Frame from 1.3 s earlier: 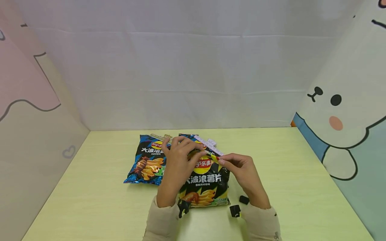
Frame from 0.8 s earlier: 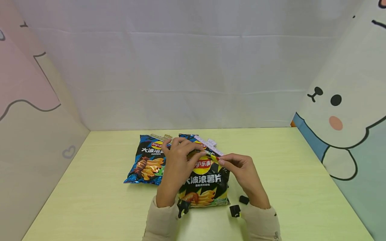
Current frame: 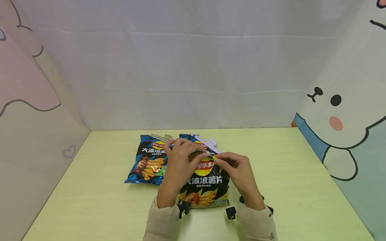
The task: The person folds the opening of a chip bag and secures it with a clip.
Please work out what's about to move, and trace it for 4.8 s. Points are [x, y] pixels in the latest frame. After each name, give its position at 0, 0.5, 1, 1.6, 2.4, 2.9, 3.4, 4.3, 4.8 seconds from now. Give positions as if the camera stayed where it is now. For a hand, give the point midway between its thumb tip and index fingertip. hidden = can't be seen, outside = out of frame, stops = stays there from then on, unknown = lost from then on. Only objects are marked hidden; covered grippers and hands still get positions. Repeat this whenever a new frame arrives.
black bag clip: [243, 200] [243, 200] [243, 200] [253, 203] [252, 203] [253, 198] [250, 184] [242, 176] [240, 170]
right hand: [214, 159] [221, 157] [235, 167] [253, 195] [253, 198] [250, 192] [248, 181] [242, 171] [243, 166]

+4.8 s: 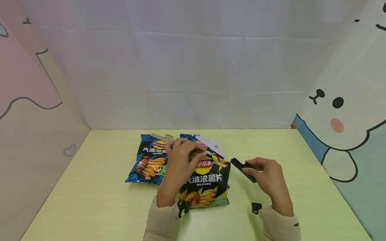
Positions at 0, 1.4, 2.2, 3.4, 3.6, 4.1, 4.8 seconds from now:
black and yellow chip bag: [203, 180] [205, 183] [207, 187] [209, 189] [209, 189] [210, 188] [212, 186]
black bag clip: [244, 169] [237, 169] [231, 172] [227, 168] [226, 168] [227, 167] [229, 167]
left hand: [205, 152] [208, 155] [212, 158] [214, 157] [214, 157] [210, 153] [203, 148]
right hand: [244, 167] [238, 166] [231, 167] [227, 164] [226, 164] [227, 162] [229, 162]

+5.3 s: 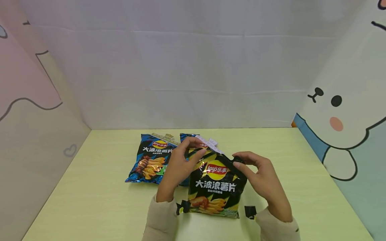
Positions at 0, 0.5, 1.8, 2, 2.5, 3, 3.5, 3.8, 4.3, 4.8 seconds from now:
black and yellow chip bag: [216, 183] [220, 182] [229, 176] [229, 176] [232, 175] [233, 174] [231, 167] [230, 165] [228, 162] [227, 157]
black bag clip: [233, 165] [237, 164] [248, 160] [249, 160] [251, 159] [252, 156] [250, 149] [247, 144] [245, 140] [241, 134]
left hand: [203, 148] [207, 151] [213, 174] [213, 174] [221, 175] [220, 171] [216, 162] [216, 161] [215, 158] [213, 155]
right hand: [233, 159] [237, 157] [247, 154] [248, 153] [251, 152] [254, 149] [255, 145] [251, 147] [243, 156] [239, 162]

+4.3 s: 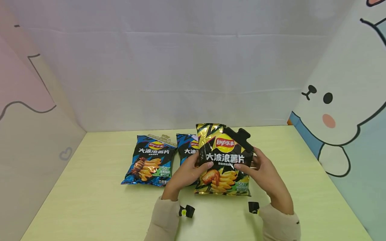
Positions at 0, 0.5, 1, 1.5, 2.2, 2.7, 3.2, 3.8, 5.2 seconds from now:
black and yellow chip bag: [224, 161] [223, 156] [226, 153] [231, 152] [242, 147] [247, 148] [246, 149] [246, 150] [243, 158]
black bag clip: [240, 139] [237, 132] [239, 128] [240, 125] [252, 124] [255, 127] [253, 129] [252, 132] [247, 141]
left hand: [211, 158] [209, 155] [209, 151] [217, 155] [224, 157] [230, 158] [233, 159] [235, 163] [234, 168]
right hand: [239, 154] [235, 160] [238, 156] [246, 154] [258, 151] [263, 151] [264, 152] [265, 152] [263, 155]

